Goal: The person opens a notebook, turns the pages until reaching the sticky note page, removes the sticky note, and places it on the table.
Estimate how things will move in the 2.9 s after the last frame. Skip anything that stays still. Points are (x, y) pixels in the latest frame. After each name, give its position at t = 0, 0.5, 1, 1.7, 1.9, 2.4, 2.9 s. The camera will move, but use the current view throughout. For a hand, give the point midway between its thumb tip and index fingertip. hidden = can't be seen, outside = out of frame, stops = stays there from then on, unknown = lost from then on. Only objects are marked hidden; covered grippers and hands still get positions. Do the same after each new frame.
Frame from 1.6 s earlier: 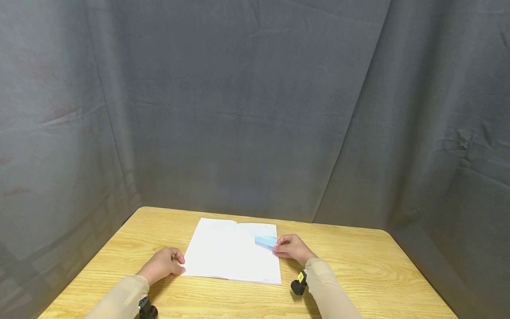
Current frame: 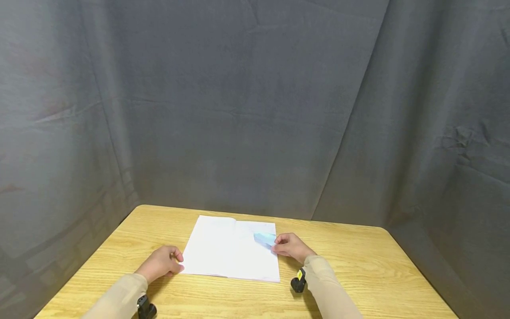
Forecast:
light blue sticky note: (265, 239) (265, 239) (265, 239) (271, 234) (280, 229) (288, 244) hidden
right hand: (276, 252) (277, 251) (277, 252) (284, 247) (294, 243) (304, 253) unknown

